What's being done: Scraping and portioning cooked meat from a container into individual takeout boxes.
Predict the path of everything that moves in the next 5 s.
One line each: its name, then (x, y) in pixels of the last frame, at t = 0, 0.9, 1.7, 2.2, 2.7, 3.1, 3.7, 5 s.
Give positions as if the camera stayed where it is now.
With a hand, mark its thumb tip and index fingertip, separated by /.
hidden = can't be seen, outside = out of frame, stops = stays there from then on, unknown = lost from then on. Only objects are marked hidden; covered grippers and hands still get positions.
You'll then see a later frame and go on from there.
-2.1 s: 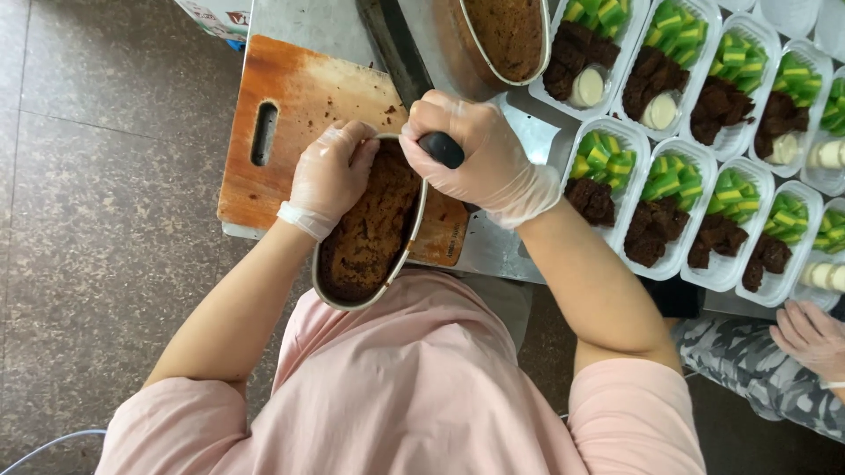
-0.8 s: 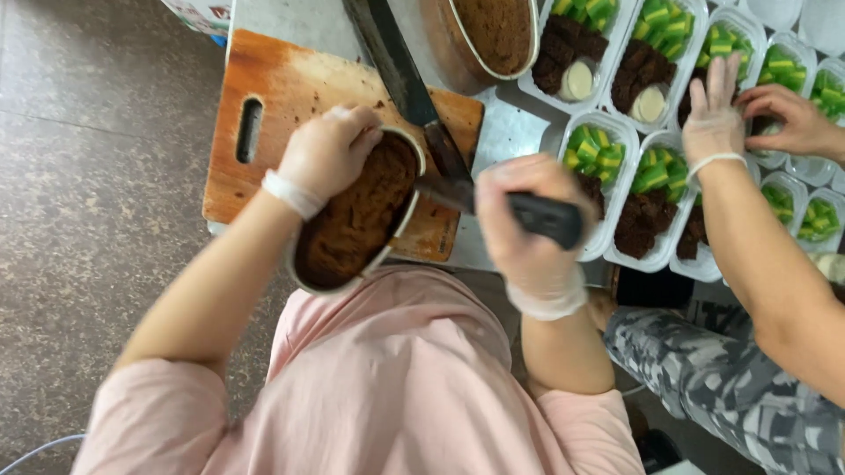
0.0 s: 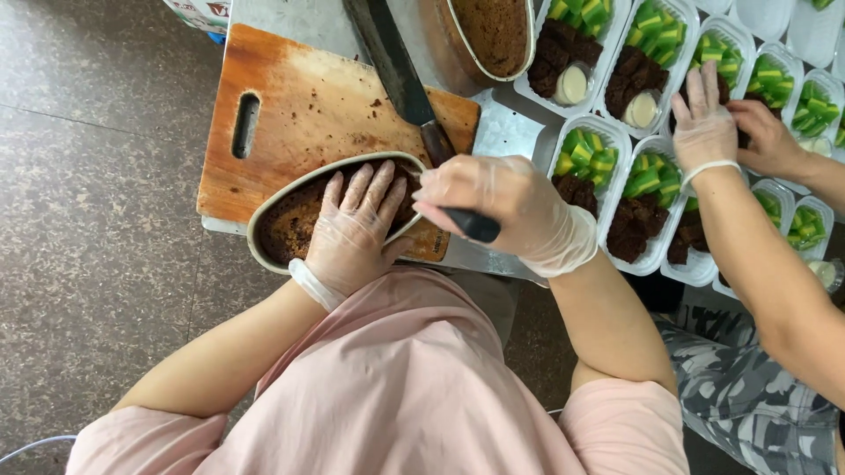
small black-handled knife: (446, 208) (436, 194) (452, 151) (530, 194) (514, 219) (470, 211) (462, 173) (463, 208)
left hand: (413, 240)/(401, 180) (419, 229)/(406, 176) (415, 229)/(375, 162) (412, 241)/(388, 172) (419, 233)/(398, 178) (415, 231)/(402, 180) (415, 234)/(400, 182) (396, 253)/(400, 203)
right hand: (418, 205)/(429, 195) (408, 190)/(419, 178) (439, 153)/(442, 147) (538, 219)/(565, 192) (517, 241)/(536, 220) (456, 230)/(476, 210) (452, 182)/(457, 182) (459, 220)/(464, 216)

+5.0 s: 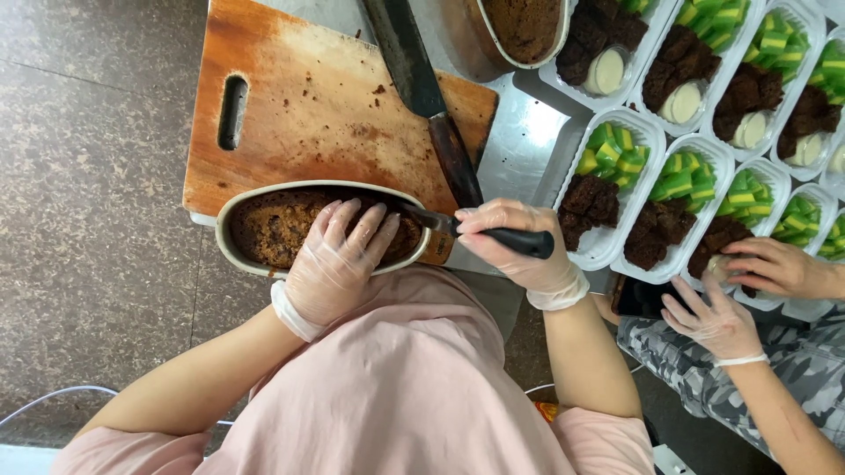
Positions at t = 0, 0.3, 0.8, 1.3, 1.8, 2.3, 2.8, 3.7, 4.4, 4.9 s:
oval metal tin of cooked meat: (323, 230) (324, 228) (323, 226) (323, 224) (324, 221) (324, 219) (324, 226) (313, 211) stops
small black-handled knife: (465, 228) (456, 266) (451, 246) (459, 247) (457, 224) (532, 221) (450, 263) (408, 232) (406, 254) (387, 236)
left hand: (389, 267)/(396, 215) (395, 270)/(398, 215) (395, 274)/(394, 216) (384, 273)/(396, 216) (384, 278)/(400, 225) (379, 260)/(369, 196) (372, 272)/(352, 213) (337, 253)/(345, 210) (335, 212)/(319, 177) (335, 213)/(315, 186)
right hand: (460, 241)/(465, 237) (446, 281)/(448, 272) (439, 258)/(441, 247) (450, 267)/(449, 257) (452, 234)/(455, 228) (537, 248)/(540, 237) (451, 277)/(457, 276) (412, 242)/(409, 242) (399, 257)/(400, 253) (380, 239)/(376, 231)

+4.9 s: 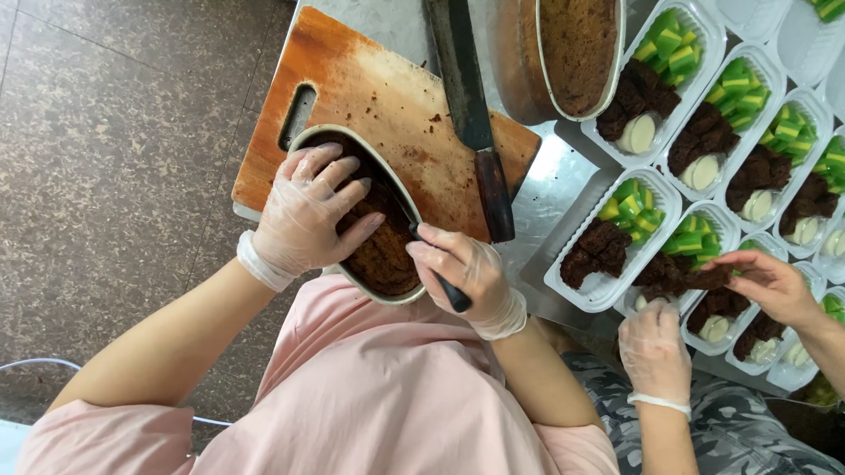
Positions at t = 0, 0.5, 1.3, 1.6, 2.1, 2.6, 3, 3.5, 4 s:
small black-handled knife: (425, 251) (437, 223) (431, 208) (427, 208) (437, 237) (423, 240) (429, 212) (450, 189) (430, 161)
left hand: (377, 220)/(364, 191) (373, 224)/(366, 191) (368, 224)/(367, 191) (368, 225)/(364, 191) (368, 227)/(365, 192) (365, 226)/(363, 191) (362, 231)/(362, 196) (375, 191)/(347, 145) (342, 182)/(335, 152)
right hand: (416, 252)/(417, 244) (444, 231)/(449, 229) (429, 210)/(430, 209) (428, 220)/(427, 216) (433, 238)/(434, 237) (417, 253)/(418, 252) (436, 222)/(435, 218) (439, 222)/(439, 207) (466, 212)/(471, 172)

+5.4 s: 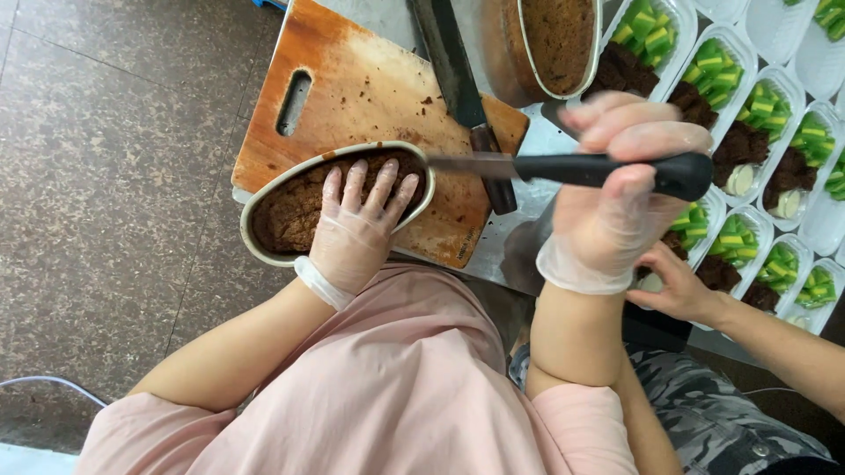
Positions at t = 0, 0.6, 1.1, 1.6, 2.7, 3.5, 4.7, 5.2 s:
oval metal tin of cooked meat: (338, 205) (333, 198) (336, 196) (336, 193) (357, 188) (363, 203) (392, 168) (387, 162)
small black-handled knife: (554, 168) (419, 149) (418, 146) (460, 139) (451, 140) (456, 143) (500, 235) (564, 234)
left hand: (400, 228)/(413, 176) (392, 218)/(407, 179) (391, 221)/(405, 183) (411, 224)/(411, 173) (403, 135)/(401, 129) (415, 119)/(417, 109) (359, 79)/(356, 76) (319, 133)/(287, 82)
right hand: (631, 188)/(626, 145) (408, 186)/(431, 185) (375, 156)/(413, 159) (456, 119)/(458, 136) (413, 105)/(427, 138) (422, 117)/(436, 144) (492, 196)/(483, 225) (670, 244)/(615, 244)

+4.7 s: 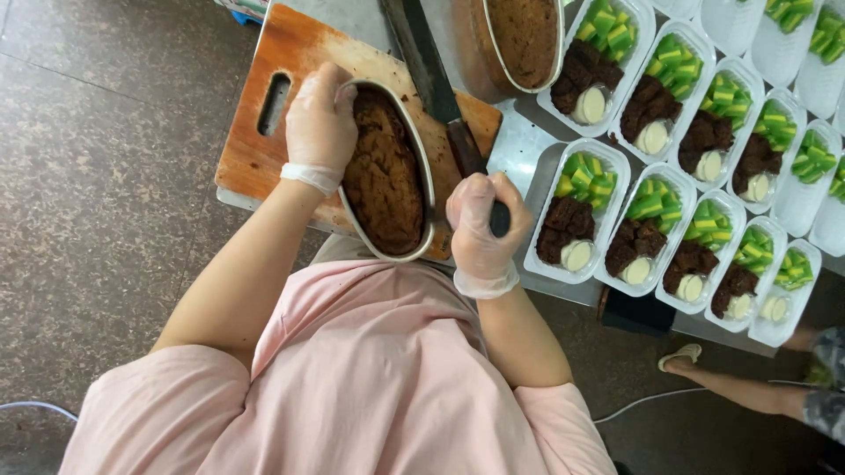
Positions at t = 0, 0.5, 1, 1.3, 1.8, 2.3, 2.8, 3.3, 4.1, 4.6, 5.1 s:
oval metal tin of cooked meat: (383, 170) (378, 163) (387, 186) (404, 202) (402, 208) (407, 208) (399, 216) (413, 219) (424, 176) (427, 179) (431, 190)
small black-handled knife: (486, 216) (546, 207) (584, 202) (575, 181) (603, 175) (594, 175) (642, 190) (603, 173) (566, 249) (650, 303) (557, 252)
left hand: (348, 89)/(345, 85) (312, 138)/(281, 93) (360, 144)/(338, 138) (425, 220)/(440, 175) (453, 229)/(457, 205) (450, 223)/(451, 199) (405, 160)/(391, 149) (448, 147)/(448, 141) (401, 91)/(397, 91) (440, 140)/(436, 106) (442, 141)/(427, 133)
right hand: (476, 180)/(470, 211) (636, 208)/(590, 217) (684, 247)/(627, 218) (605, 224)/(562, 207) (503, 215)/(518, 208) (518, 144)/(508, 168) (519, 152)/(505, 170) (489, 138)/(494, 164) (590, 174)/(552, 214) (569, 286)/(574, 244) (469, 261)/(489, 243)

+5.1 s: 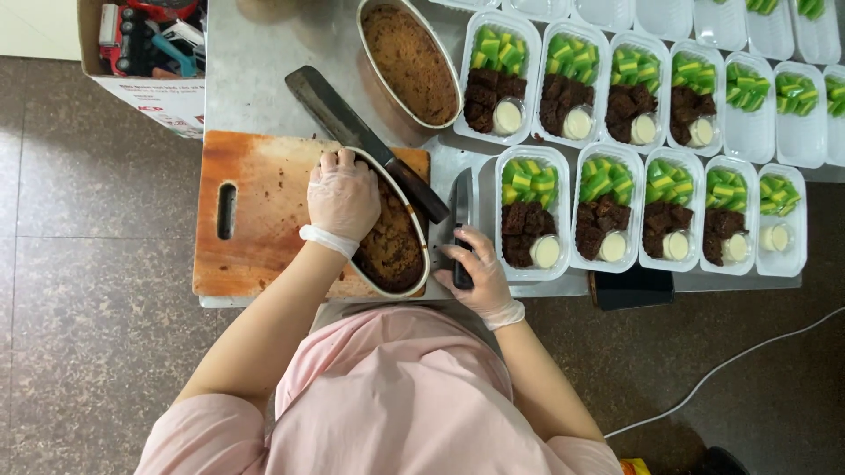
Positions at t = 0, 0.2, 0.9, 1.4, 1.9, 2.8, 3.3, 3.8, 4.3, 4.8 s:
oval metal tin of cooked meat: (379, 222) (378, 220) (371, 222) (391, 210) (395, 249) (376, 249) (358, 266) (352, 268) (356, 267) (376, 258)
small black-handled knife: (462, 230) (456, 219) (472, 215) stops
left hand: (373, 177)/(359, 176) (376, 183)/(357, 176) (369, 171)/(360, 169) (376, 259)/(391, 243) (391, 271)/(394, 257) (374, 262)/(368, 235) (353, 271)/(364, 239) (336, 251)/(355, 220) (343, 253)/(368, 221) (365, 261)/(378, 242)
right hand: (436, 273)/(446, 251) (434, 275)/(432, 242) (392, 213)/(404, 215) (403, 257)/(428, 153) (380, 298)/(386, 215) (356, 292)/(372, 217) (340, 312)/(355, 237) (335, 318)/(349, 243) (339, 314)/(355, 241) (360, 304)/(370, 229)

